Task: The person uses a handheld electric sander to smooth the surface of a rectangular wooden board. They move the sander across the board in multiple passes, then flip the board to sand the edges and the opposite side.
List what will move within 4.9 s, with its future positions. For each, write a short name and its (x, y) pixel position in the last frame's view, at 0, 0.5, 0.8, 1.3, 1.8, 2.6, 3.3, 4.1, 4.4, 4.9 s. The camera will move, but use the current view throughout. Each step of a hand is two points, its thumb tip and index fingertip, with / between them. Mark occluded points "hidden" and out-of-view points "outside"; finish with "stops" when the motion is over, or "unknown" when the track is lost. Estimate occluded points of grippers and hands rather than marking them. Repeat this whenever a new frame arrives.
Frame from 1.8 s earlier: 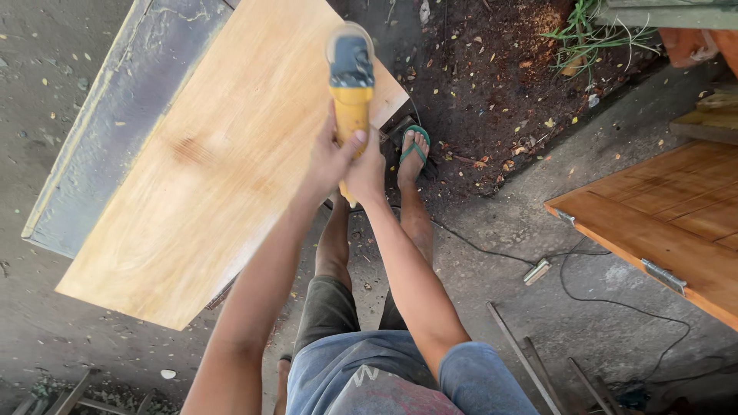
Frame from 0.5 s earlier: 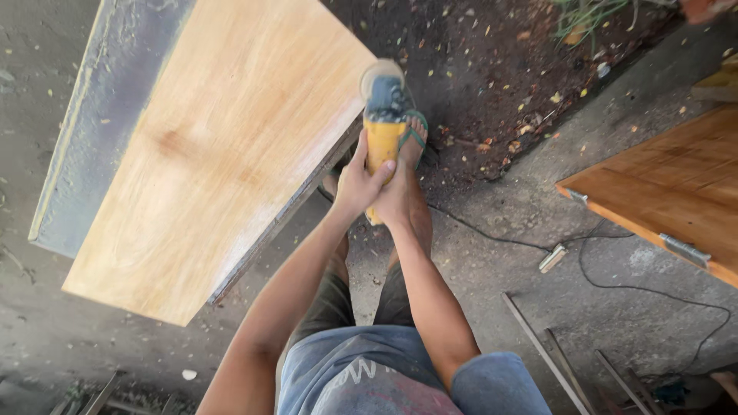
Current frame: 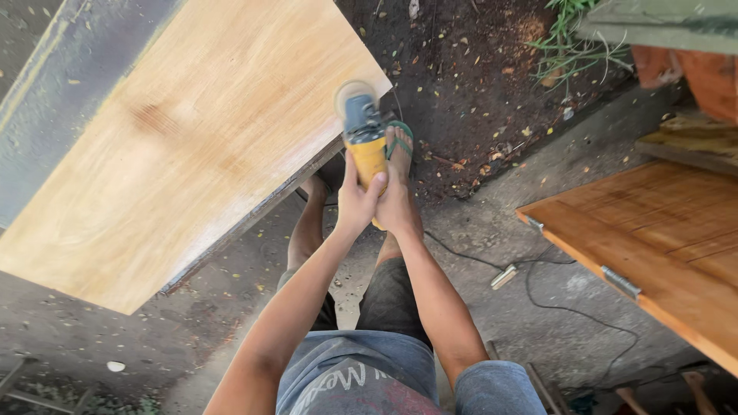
yellow and gray electric sander: (367, 145) (369, 166) (316, 208) (209, 294) (263, 263) (285, 240) (321, 212) (391, 149) (400, 139) (317, 197)
left hand: (386, 171)/(348, 139) (386, 190)/(345, 168) (333, 230)/(300, 218) (220, 305)/(215, 289) (279, 280)/(262, 263) (305, 260)/(285, 242) (344, 228)/(324, 211) (408, 175)/(369, 156) (413, 168)/(375, 147) (335, 220)/(307, 208)
right hand: (365, 179)/(387, 149) (367, 203)/(381, 177) (333, 237)/(339, 210) (236, 306)/(233, 281) (279, 292)/(280, 261) (296, 273)/(300, 241) (340, 240)/(342, 210) (395, 190)/(407, 161) (403, 180)/(413, 160) (335, 230)/(338, 200)

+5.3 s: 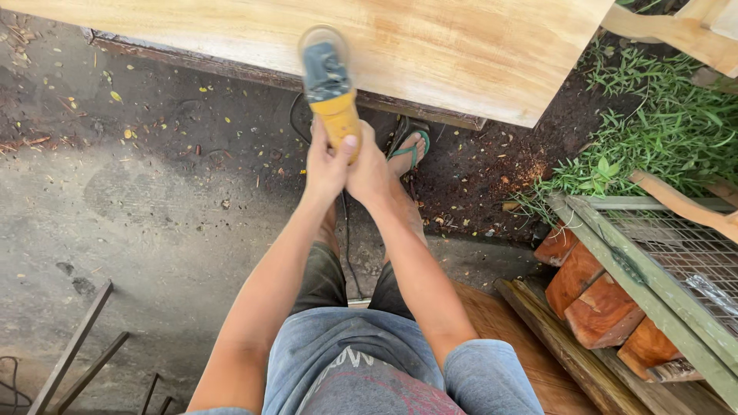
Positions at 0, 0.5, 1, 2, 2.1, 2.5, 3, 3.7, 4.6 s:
yellow and gray electric sander: (332, 103) (335, 97) (452, 124) (511, 128) (519, 131) (407, 99) (379, 80) (224, 60) (492, 114)
left hand: (353, 138)/(330, 104) (359, 133)/(335, 102) (456, 160)/(427, 121) (512, 162)/(487, 119) (517, 164)/(498, 119) (415, 135)/(384, 101) (388, 117)/(357, 82) (259, 97)/(231, 70) (496, 149)/(472, 110)
right hand: (335, 148)/(357, 120) (340, 144)/(363, 117) (426, 160)/(453, 143) (483, 159)/(499, 148) (485, 157)/(500, 148) (392, 139)/(413, 118) (366, 126)/(389, 103) (251, 112)/(270, 79) (464, 150)/(488, 136)

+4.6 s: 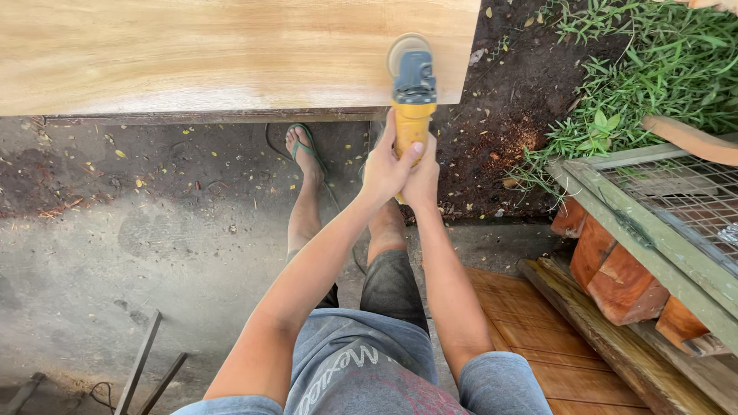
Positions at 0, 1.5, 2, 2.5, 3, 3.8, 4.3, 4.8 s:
yellow and gray electric sander: (413, 108) (251, 104) (207, 95) (255, 92) (362, 97) (454, 101) (440, 92) (309, 89)
left hand: (420, 146)/(390, 109) (263, 144)/(234, 113) (226, 130)/(203, 100) (269, 125)/(245, 92) (365, 136)/(333, 97) (456, 138)/(424, 97) (439, 132)/(408, 87) (314, 128)/(278, 88)
right hand: (394, 151)/(420, 132) (246, 155)/(271, 123) (213, 141)/(238, 114) (259, 133)/(274, 108) (342, 140)/(370, 122) (436, 137)/(452, 123) (419, 130)/(431, 118) (300, 138)/(324, 116)

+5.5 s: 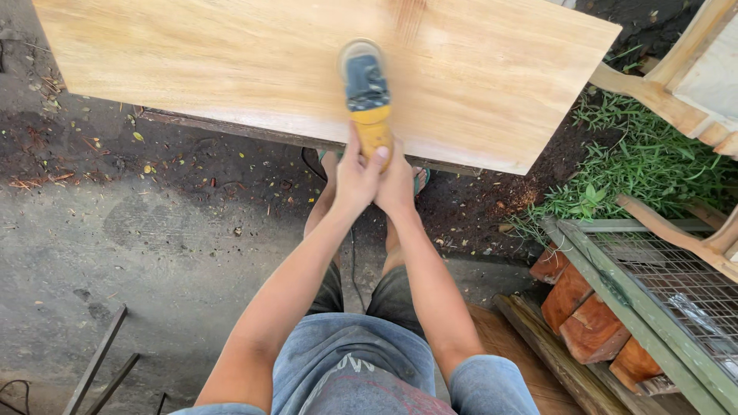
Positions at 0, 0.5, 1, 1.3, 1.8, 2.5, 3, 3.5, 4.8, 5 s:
yellow and gray electric sander: (370, 113) (421, 124) (500, 137) (549, 152) (534, 146) (353, 90) (457, 117) (417, 70) (503, 114) (524, 128)
left hand: (384, 148)/(349, 119) (428, 160)/(395, 127) (503, 174)/(473, 137) (547, 184)/(526, 143) (532, 178)/(509, 138) (372, 125)/(337, 94) (455, 153)/(428, 111) (427, 110)/(393, 76) (509, 153)/(481, 116) (525, 156)/(502, 114)
right hand: (360, 160)/(385, 134) (407, 164)/(422, 149) (479, 171)/(498, 160) (521, 179)/(530, 169) (510, 176)/(520, 166) (350, 136)/(368, 113) (432, 152)/(451, 140) (403, 115)/(425, 97) (490, 153)/(498, 141) (495, 154)/(510, 147)

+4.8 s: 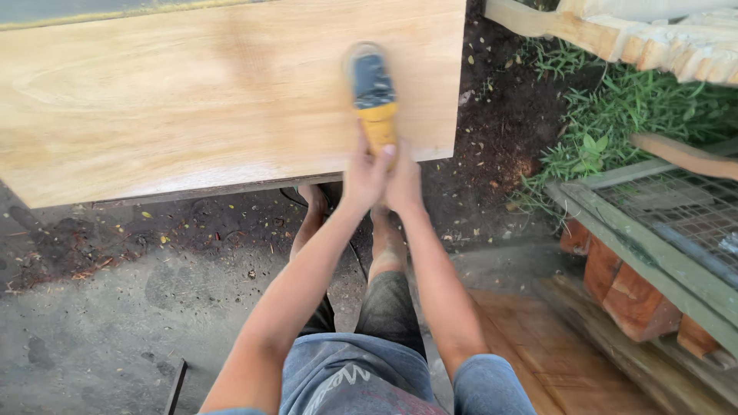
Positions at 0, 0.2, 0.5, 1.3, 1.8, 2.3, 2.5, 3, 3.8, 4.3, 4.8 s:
yellow and gray electric sander: (376, 113) (408, 120) (330, 104) (247, 90) (354, 89) (443, 78) (388, 72) (424, 66) (186, 82) (405, 65) (430, 99)
left hand: (389, 151)/(359, 122) (410, 149)/(379, 113) (337, 137)/(310, 105) (259, 125)/(235, 102) (361, 118)/(329, 82) (438, 115)/(412, 75) (399, 104)/(366, 72) (418, 104)/(394, 63) (209, 111)/(197, 89) (403, 103)/(380, 63) (436, 134)/(410, 91)
right hand: (377, 156)/(390, 141) (389, 155)/(410, 142) (318, 144)/(341, 128) (246, 137)/(273, 113) (342, 130)/(362, 116) (414, 116)/(440, 102) (377, 114)/(400, 97) (394, 102)/(414, 90) (207, 127)/(218, 97) (382, 106)/(407, 90) (407, 141)/(435, 127)

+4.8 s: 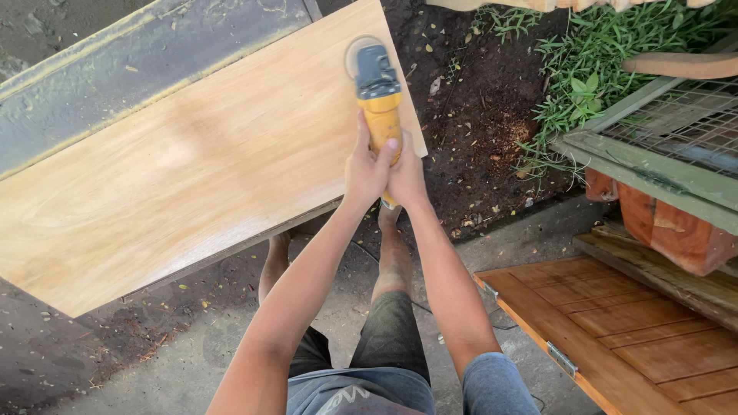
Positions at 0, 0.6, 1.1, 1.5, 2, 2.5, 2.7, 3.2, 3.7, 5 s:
yellow and gray electric sander: (379, 107) (417, 154) (437, 182) (438, 188) (323, 250) (190, 309) (153, 323) (124, 315) (131, 314) (329, 257)
left hand: (397, 139)/(358, 107) (424, 189)/(390, 157) (444, 214)/(410, 185) (448, 222)/(414, 195) (338, 281)/(305, 261) (212, 328)/(193, 317) (173, 341)/(157, 334) (139, 337)/(127, 323) (144, 335)/(134, 317) (330, 286)/(304, 259)
right hand: (374, 155)/(396, 129) (401, 192)/(423, 168) (423, 221)/(442, 192) (429, 227)/(443, 201) (333, 282)/(339, 253) (212, 337)/(209, 306) (180, 346)/(173, 316) (154, 338)/(151, 309) (157, 338)/(157, 304) (331, 282)/(343, 259)

